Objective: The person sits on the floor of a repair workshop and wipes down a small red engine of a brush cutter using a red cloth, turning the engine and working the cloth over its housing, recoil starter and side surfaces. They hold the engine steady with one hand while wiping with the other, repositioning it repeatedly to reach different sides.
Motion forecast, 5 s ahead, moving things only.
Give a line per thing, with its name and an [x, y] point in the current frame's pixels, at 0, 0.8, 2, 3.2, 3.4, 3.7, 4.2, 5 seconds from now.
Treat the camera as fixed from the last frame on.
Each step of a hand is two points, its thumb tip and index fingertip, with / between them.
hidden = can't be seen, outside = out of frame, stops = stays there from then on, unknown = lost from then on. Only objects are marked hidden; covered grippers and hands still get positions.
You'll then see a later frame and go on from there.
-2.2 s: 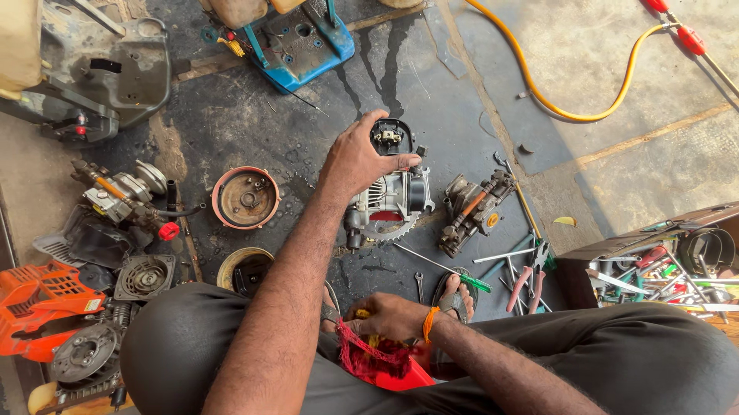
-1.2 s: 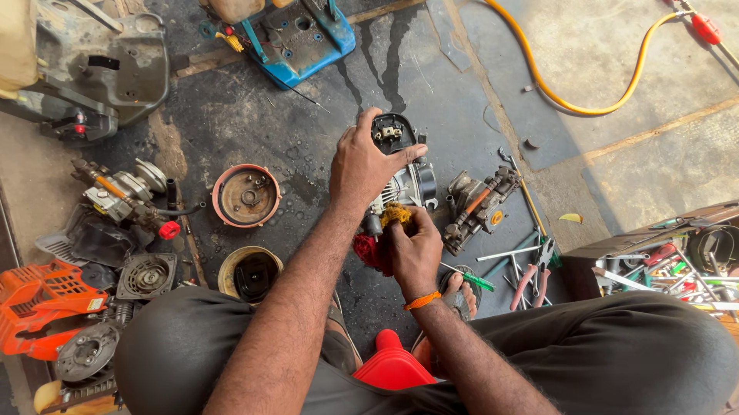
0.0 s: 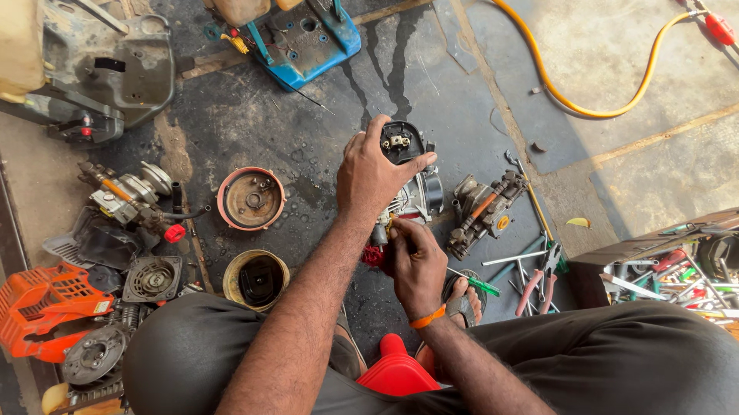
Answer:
small red brush cutter engine: [404, 182] [404, 182] [404, 182] [404, 184] [403, 182] [403, 184] [382, 187] [386, 192]
red and yellow cloth: [379, 246] [385, 243] [385, 241] [383, 243] [382, 244] [402, 263] [405, 247] [428, 254]
left hand: [434, 160]/[386, 119] [431, 156]/[385, 118] [433, 159]/[389, 122] [435, 162]/[389, 120] [434, 161]/[388, 120] [435, 163]/[386, 113] [381, 165]/[349, 136] [336, 174]/[335, 186]
right hand: [396, 233]/[398, 222] [391, 231]/[398, 215] [394, 227]/[398, 212] [395, 233]/[396, 221] [400, 238]/[397, 228] [428, 227]/[413, 228] [435, 187]/[418, 176] [407, 201]/[414, 172]

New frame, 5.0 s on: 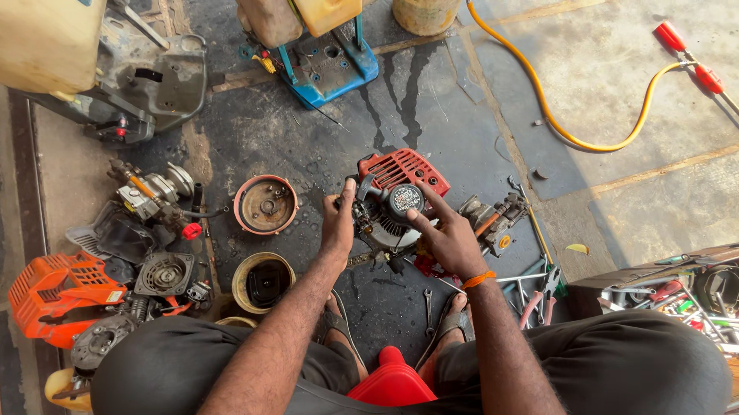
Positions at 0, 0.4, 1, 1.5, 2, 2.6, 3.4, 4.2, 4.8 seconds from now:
small red brush cutter engine: [395, 205] [396, 201] [393, 201] [393, 201] [393, 201] [399, 195] [409, 194] [416, 196] [410, 198]
red and yellow cloth: [432, 264] [462, 262] [452, 306] [412, 293] [406, 289] [358, 217] [391, 258] [378, 244] [375, 263]
left hand: [349, 185]/[347, 197] [344, 178]/[343, 193] [422, 275]/[411, 290] [388, 244]/[419, 259] [400, 263]/[409, 267] [338, 172]/[341, 181] [349, 173]/[355, 194] [356, 174]/[358, 195] [349, 172]/[358, 197]
right hand: [415, 213]/[423, 187] [479, 205]/[465, 221] [434, 258]/[440, 258] [403, 276]/[404, 251] [415, 271]/[406, 252] [362, 214]/[366, 202] [387, 240]/[399, 233] [385, 226]/[391, 208] [377, 249]/[378, 210]

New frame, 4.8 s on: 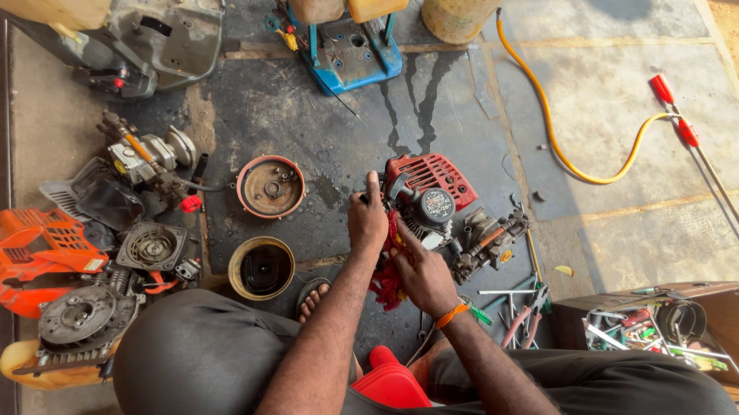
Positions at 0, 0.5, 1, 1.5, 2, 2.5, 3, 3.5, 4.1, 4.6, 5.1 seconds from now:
red and yellow cloth: [389, 265] [391, 268] [387, 264] [399, 282] [400, 234] [397, 248] [382, 271] [392, 325] [379, 329] [406, 340] [433, 283]
left hand: [374, 170]/[372, 195] [370, 171]/[367, 192] [370, 169]/[368, 191] [385, 170]/[379, 195] [384, 175]/[364, 196] [386, 176]/[374, 201] [384, 175]/[375, 197] [370, 166]/[372, 192] [389, 242]/[398, 250] [380, 242]/[391, 250] [430, 233]/[401, 232]
right hand: [393, 251]/[398, 212] [390, 255]/[394, 215] [389, 248]/[393, 209] [405, 258]/[403, 253] [392, 243]/[405, 230] [405, 246]/[411, 230] [385, 266]/[388, 253] [381, 306]/[375, 301] [365, 308]/[361, 305] [387, 325]/[390, 330] [448, 251]/[445, 256]

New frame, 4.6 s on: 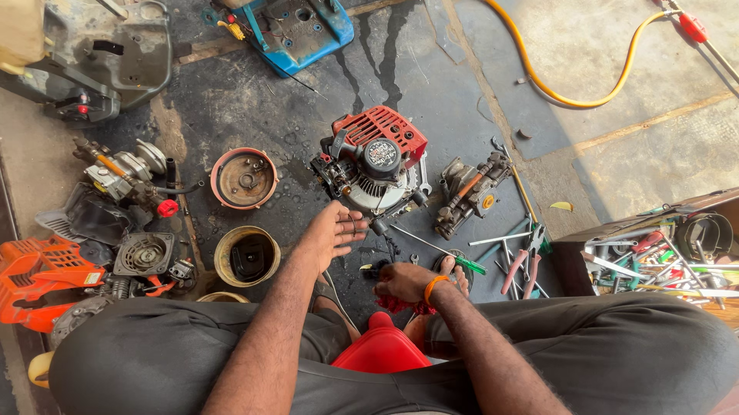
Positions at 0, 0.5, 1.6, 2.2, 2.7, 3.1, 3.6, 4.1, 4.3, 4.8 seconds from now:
red and yellow cloth: [396, 300] [413, 239] [401, 225] [407, 233] [424, 254] [455, 247] [410, 250] [396, 258] [424, 218] [401, 193]
left hand: [349, 208]/[364, 215] [384, 187]/[359, 192] [408, 168]/[364, 122] [405, 160]/[360, 118] [414, 161]/[364, 112] [405, 152]/[362, 116] [396, 218]/[420, 225] [396, 236]/[410, 244] [407, 174]/[376, 153] [403, 154]/[355, 121]
right hand: [374, 288]/[381, 293] [421, 204]/[422, 211] [398, 257]/[398, 220] [407, 236]/[413, 209] [437, 233]/[429, 225] [467, 195]/[451, 203] [405, 252]/[420, 227] [408, 266]/[397, 222] [422, 216]/[444, 196] [402, 191]/[402, 171]

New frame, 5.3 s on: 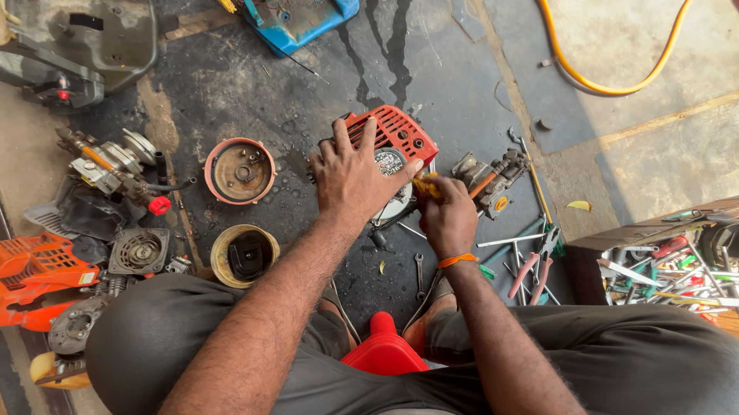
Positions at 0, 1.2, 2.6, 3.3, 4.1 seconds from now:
red and yellow cloth: [425, 188] [439, 204] [429, 172] [443, 214] [440, 206]
right hand: [426, 192]/[428, 176] [450, 184]/[439, 170] [428, 188]/[429, 169] [446, 220]/[454, 214] [449, 201]/[446, 188]

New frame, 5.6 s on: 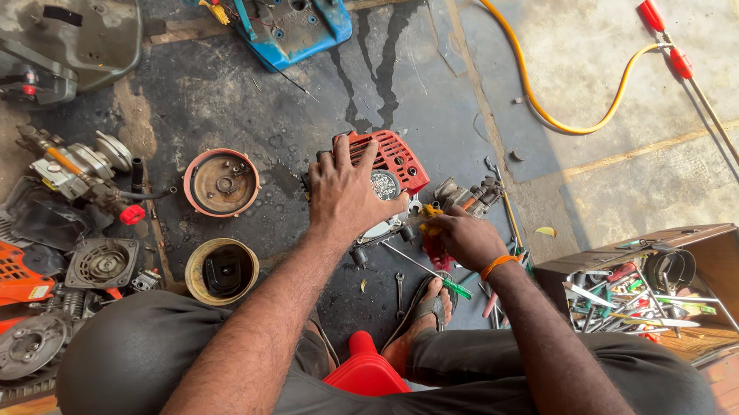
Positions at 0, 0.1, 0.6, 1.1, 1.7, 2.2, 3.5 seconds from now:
red and yellow cloth: [433, 236] [422, 223] [417, 200] [424, 205] [420, 241] [396, 228] [389, 231]
right hand: [434, 232]/[428, 223] [430, 228]/[420, 213] [417, 219]/[422, 198] [421, 223]/[424, 200] [417, 232]/[421, 220] [399, 217]/[409, 203] [400, 203]/[394, 201]

